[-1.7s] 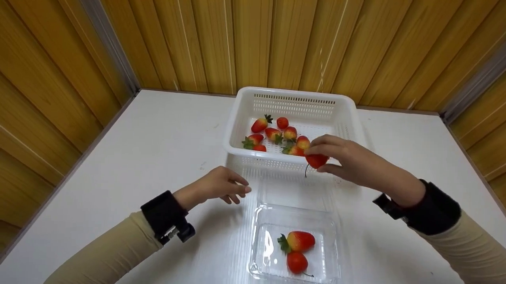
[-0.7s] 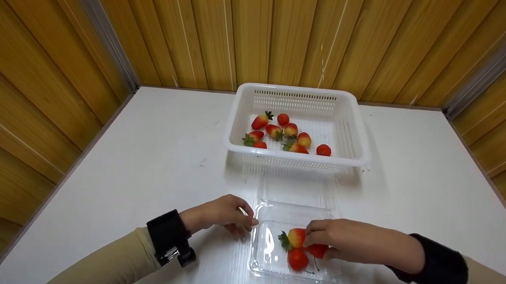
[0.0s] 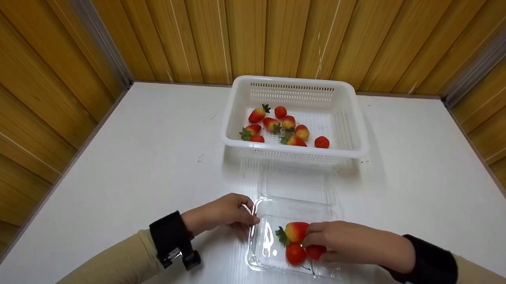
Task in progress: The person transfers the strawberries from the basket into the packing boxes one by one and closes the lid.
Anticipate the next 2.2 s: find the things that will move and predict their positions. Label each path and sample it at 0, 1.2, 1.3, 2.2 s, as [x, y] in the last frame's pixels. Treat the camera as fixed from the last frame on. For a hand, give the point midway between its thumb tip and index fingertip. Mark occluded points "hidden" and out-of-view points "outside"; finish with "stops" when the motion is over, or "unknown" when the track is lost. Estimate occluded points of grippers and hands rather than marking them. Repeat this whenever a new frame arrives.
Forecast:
left hand: [259, 223] [262, 222] [261, 216] [229, 106]
right hand: [317, 260] [318, 254] [318, 245] [321, 96]

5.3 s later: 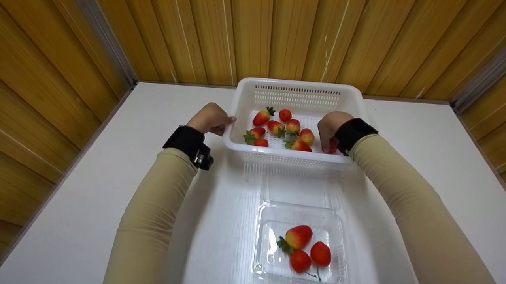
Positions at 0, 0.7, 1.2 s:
red cherry with stem: [332, 145] [325, 123] [325, 105]
left hand: [237, 125] [235, 120] [229, 99]
right hand: [332, 151] [326, 127] [325, 109]

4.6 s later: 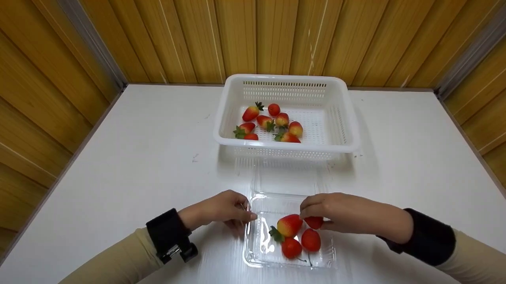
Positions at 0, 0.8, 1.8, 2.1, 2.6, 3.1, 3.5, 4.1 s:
red cherry with stem: [314, 221] [309, 229] [308, 230] [307, 230] [305, 226] stops
left hand: [255, 222] [254, 221] [255, 221] [254, 221] [237, 195] [226, 135] [212, 112] [211, 108]
right hand: [315, 230] [310, 236] [308, 237] [309, 236] [313, 218] [312, 164] [316, 122] [318, 94]

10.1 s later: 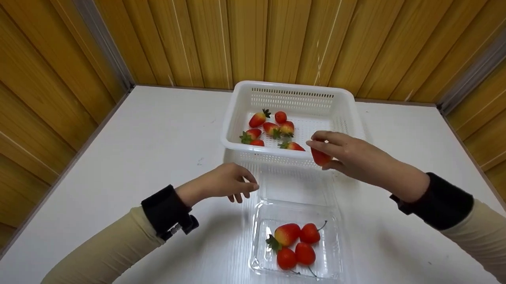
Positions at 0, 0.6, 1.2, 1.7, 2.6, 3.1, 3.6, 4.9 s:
leafless red-yellow strawberry: [321, 155] [316, 217] [319, 256] [318, 264] [316, 265] [316, 263] [317, 263] [314, 256]
left hand: [262, 192] [261, 213] [263, 220] [265, 219] [265, 219] [265, 218] [265, 217] [248, 184]
right hand: [320, 162] [314, 224] [315, 264] [313, 270] [311, 269] [312, 268] [312, 268] [314, 197]

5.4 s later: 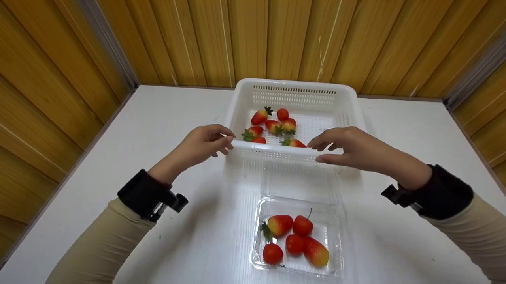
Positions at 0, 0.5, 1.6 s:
left hand: [237, 142] [227, 123] [231, 117]
right hand: [317, 159] [319, 138] [318, 104]

